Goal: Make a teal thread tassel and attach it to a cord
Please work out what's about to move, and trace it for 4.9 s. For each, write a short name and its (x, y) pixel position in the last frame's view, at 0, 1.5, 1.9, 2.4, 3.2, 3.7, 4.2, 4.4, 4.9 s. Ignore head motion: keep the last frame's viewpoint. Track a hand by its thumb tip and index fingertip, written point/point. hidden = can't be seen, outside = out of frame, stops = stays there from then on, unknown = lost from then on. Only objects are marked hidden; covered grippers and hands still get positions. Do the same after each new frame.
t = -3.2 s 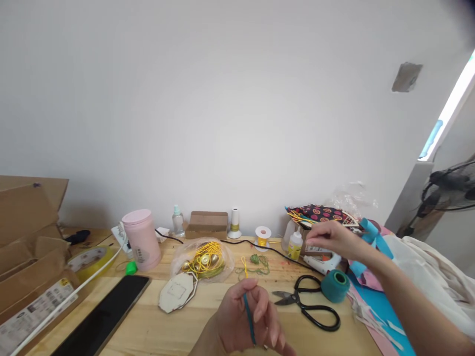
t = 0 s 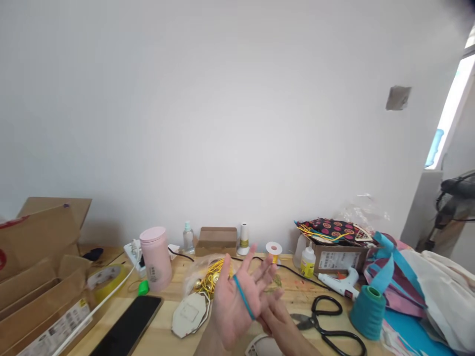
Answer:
coil of teal thread: (244, 298) (234, 299) (261, 326) (271, 347) (244, 304) (274, 349) (267, 332) (250, 312) (250, 309)
left hand: (235, 255)/(258, 245) (215, 272)/(232, 257) (256, 281)/(281, 291) (263, 290)/(302, 344) (234, 273)/(249, 270) (266, 291)/(302, 347) (252, 283)/(276, 295) (239, 278)/(250, 272) (246, 278)/(247, 284)

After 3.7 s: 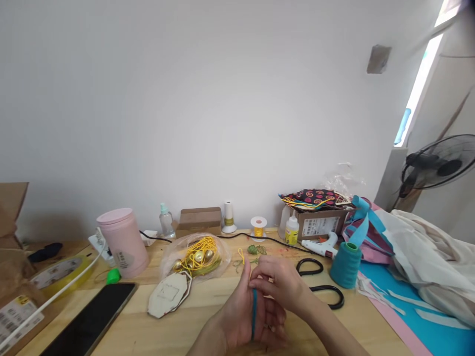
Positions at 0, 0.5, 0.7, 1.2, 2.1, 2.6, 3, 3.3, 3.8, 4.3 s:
black scissors: (318, 284) (318, 284) (318, 284) (318, 284) (318, 284) (319, 299) (324, 287) (322, 284) (315, 284) (315, 284)
coil of teal thread: (254, 313) (245, 298) (230, 283) (229, 280) (224, 275) (230, 279) (233, 270) (232, 272) (236, 275) (231, 285)
left hand: (247, 261)/(283, 306) (230, 254)/(255, 261) (218, 252)/(229, 245) (225, 252)/(225, 256) (220, 250)/(223, 252) (233, 249)/(247, 253) (250, 257)/(262, 270) (251, 263)/(260, 272) (257, 265)/(270, 279) (227, 249)/(233, 234)

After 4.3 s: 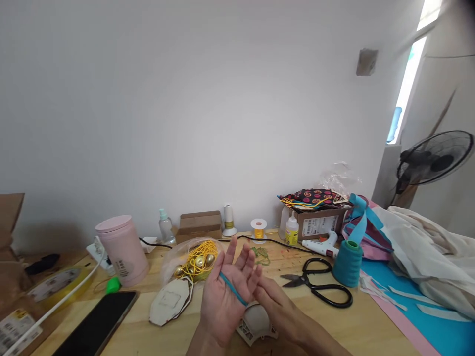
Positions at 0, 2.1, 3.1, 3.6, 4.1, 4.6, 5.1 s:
teal thread cone: (347, 264) (347, 264) (369, 272) (327, 281) (308, 290) (309, 295) (316, 296)
coil of teal thread: (233, 289) (244, 261) (224, 272) (224, 275) (267, 287) (273, 284) (277, 286)
left hand: (227, 253)/(233, 238) (266, 248)/(269, 259) (222, 232)/(224, 236) (242, 255)/(248, 265) (307, 304)/(296, 277) (319, 303)/(302, 271) (328, 303)/(320, 295)
right hand: (251, 284)/(237, 281) outside/(429, 216) (369, 277)/(364, 258) (322, 289)/(320, 267) (308, 309)/(307, 274) (322, 270)/(315, 270) (332, 255)/(327, 261)

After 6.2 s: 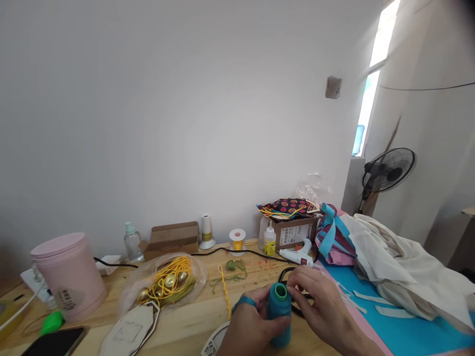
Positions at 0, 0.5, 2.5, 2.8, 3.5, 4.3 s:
teal thread cone: (279, 312) (280, 312) (322, 271) (318, 274) stops
coil of teal thread: (245, 302) (246, 301) hidden (44, 317) (180, 325) (203, 291)
right hand: (290, 285)/(291, 295) (290, 285)/(292, 295) (314, 273)/(318, 257) (338, 277)/(344, 257) (227, 310)/(239, 329) (224, 298)/(220, 308)

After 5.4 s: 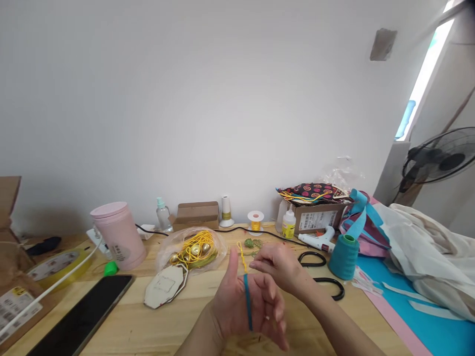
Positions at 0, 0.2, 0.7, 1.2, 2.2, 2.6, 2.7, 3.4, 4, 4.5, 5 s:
coil of teal thread: (248, 302) (230, 274) (245, 283) (255, 303) (235, 270) (240, 273) (235, 269) (291, 290) (318, 298) (285, 303) (245, 308)
left hand: (237, 250)/(269, 293) (211, 240)/(234, 236) (240, 242)/(262, 255) (249, 254)/(285, 302) (222, 238)/(241, 232) (231, 240)/(248, 236) (225, 239)/(241, 233) (284, 242)/(318, 286) (317, 256)/(345, 310) unknown
right hand: (253, 263)/(256, 268) (250, 269)/(250, 277) (249, 274)/(250, 276) (256, 260)/(258, 268) (255, 288)/(251, 292) (265, 287)/(264, 294) (270, 287)/(268, 295) (303, 272)/(300, 282) (325, 263)/(317, 263) (352, 248)/(349, 234) (343, 244)/(343, 237)

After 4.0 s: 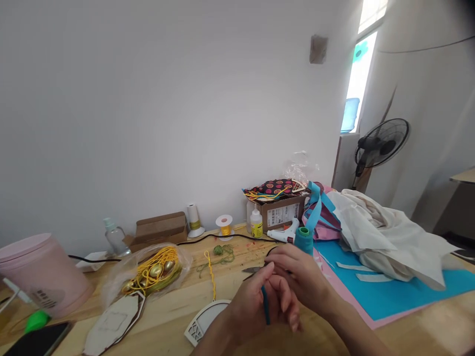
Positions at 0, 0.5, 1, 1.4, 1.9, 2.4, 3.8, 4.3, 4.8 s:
teal thread cone: (304, 240) (304, 244) (299, 248) (321, 236) (301, 248) (293, 257) stops
black scissors: (260, 270) (260, 270) (260, 270) (260, 270) (260, 270) (263, 272) hidden hidden outside
coil of teal thread: (266, 304) (228, 320) (178, 342) (186, 295) (156, 284) (162, 274) (163, 285) (149, 277) (129, 288)
right hand: (278, 263)/(272, 264) (304, 241)/(303, 228) (297, 239)/(299, 231) (329, 222)/(318, 224) (297, 243)/(301, 230) (283, 291)/(265, 271) unknown

